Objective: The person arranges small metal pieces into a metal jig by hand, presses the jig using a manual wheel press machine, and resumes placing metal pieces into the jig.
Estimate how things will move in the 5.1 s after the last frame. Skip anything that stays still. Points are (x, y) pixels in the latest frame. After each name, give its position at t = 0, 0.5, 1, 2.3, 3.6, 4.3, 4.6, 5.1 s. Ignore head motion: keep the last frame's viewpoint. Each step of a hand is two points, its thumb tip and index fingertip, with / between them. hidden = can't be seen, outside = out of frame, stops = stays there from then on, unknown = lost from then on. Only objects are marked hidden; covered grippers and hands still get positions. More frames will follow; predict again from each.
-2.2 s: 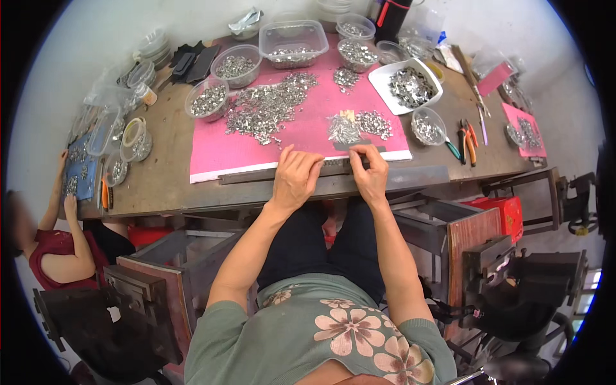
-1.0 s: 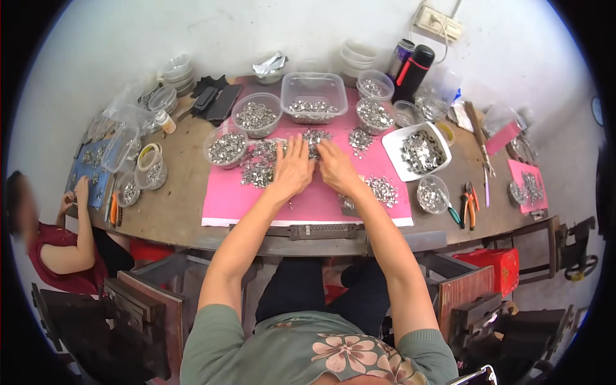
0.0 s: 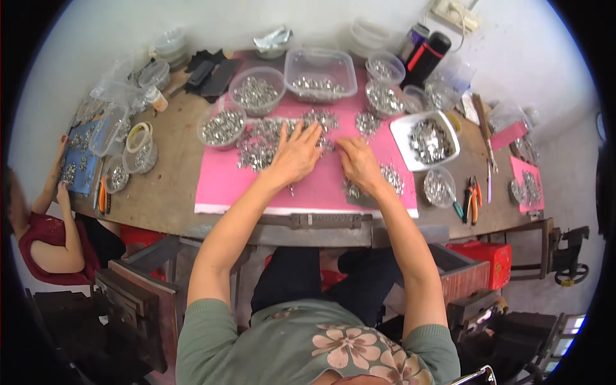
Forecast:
left hand: (320, 149)/(318, 125) (316, 162)/(324, 146) (293, 165)/(297, 153) (324, 141)/(324, 114) (320, 126)/(319, 108) (310, 119)/(318, 103) (311, 122)/(317, 103) (313, 135)/(320, 111)
right hand: (343, 152)/(336, 142) (338, 152)/(337, 148) (329, 158)/(329, 155) (328, 135)/(331, 131) (337, 125)/(334, 111) (325, 122)/(317, 107) (327, 123)/(317, 109) (333, 135)/(327, 120)

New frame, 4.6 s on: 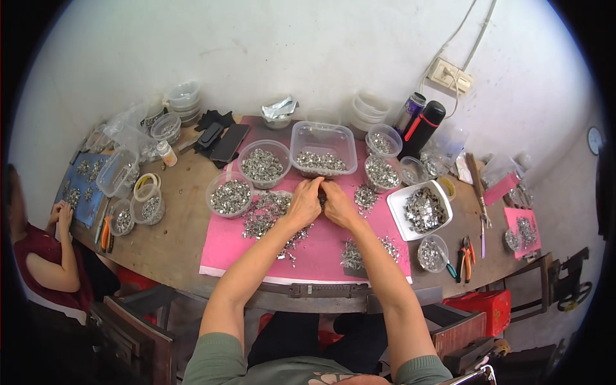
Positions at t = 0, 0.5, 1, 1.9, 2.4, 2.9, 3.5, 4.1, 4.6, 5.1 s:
handful of small metal pieces: hidden hidden hidden (322, 158) (338, 154) (323, 232) (315, 251) (318, 252) (316, 251) (319, 246)
left hand: (313, 195)/(319, 177) (315, 209)/(322, 186) (296, 209)/(305, 198) (298, 210)/(306, 203) (326, 234)/(305, 186) (325, 262)/(310, 203) (323, 268)/(315, 208) (309, 252)/(314, 229) (299, 264)/(307, 252) (300, 261)/(298, 255)
right hand: (328, 197)/(319, 183) (333, 209)/(328, 194) (320, 159)/(318, 152) (318, 147)/(324, 154) (325, 134)/(327, 146) (314, 226)/(323, 230) (315, 235)/(318, 232) (319, 237)/(319, 232) (318, 243)/(318, 236) (326, 264)/(326, 259)

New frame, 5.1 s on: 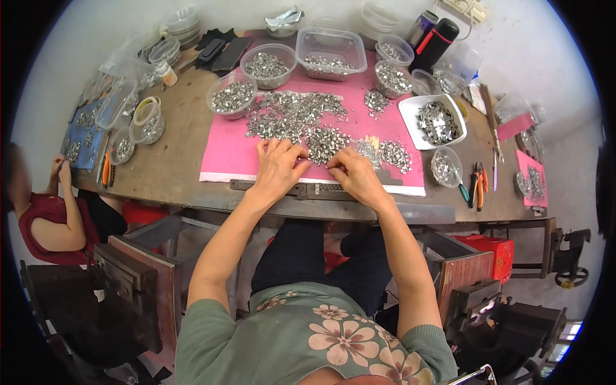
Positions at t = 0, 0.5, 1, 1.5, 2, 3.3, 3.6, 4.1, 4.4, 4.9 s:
left hand: (306, 163)/(304, 157) (302, 162)/(299, 157) (309, 165)/(304, 159) (312, 163)/(308, 160) (320, 189)/(318, 183) (322, 187)/(319, 180) (305, 163)/(305, 159) (305, 156)/(301, 152) (303, 158)/(299, 155) (302, 153)/(301, 149)
right hand: (334, 167)/(334, 162) (342, 169)/(343, 164) (345, 170)/(346, 166) (342, 170)/(345, 168) (334, 188)/(335, 182) (339, 181)/(340, 179) (345, 165)/(349, 163) (340, 187)/(342, 185) (348, 164)/(350, 162) (343, 185)/(344, 182)

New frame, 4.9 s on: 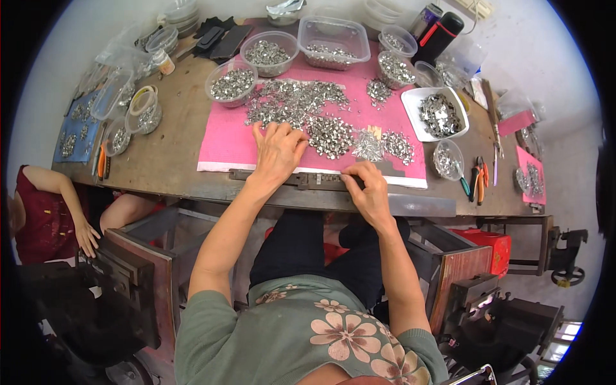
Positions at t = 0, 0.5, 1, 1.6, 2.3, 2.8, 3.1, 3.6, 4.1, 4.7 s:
left hand: (304, 143)/(303, 138) (306, 142)/(302, 140) (341, 181)/(338, 176) (327, 158)/(323, 155) (332, 160)/(328, 156) (350, 181)/(346, 175) (334, 175)/(332, 171) (317, 172)/(315, 169) (274, 179)/(268, 168) (278, 198)/(277, 176)
right hand: (345, 175)/(346, 172) (348, 167)/(348, 161) (347, 157)/(347, 155) (351, 163)/(353, 161) (349, 150)/(351, 148) (357, 179)/(360, 175) (355, 175)/(357, 171) (344, 151)/(347, 150) (363, 178)/(363, 177) (364, 170)/(367, 169)

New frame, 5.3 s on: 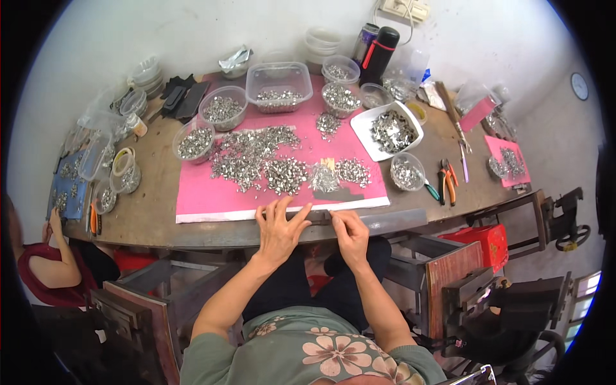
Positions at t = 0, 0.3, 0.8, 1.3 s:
long hinged metal jig: (314, 218) (305, 213) (289, 214) (289, 214)
left hand: (308, 222)/(309, 204) (307, 225)/(308, 209) (304, 207)/(304, 194) (294, 149)/(290, 146)
right hand: (335, 217)/(333, 211) (334, 219)/(331, 215) (325, 153)/(325, 149) (312, 146)/(316, 143)

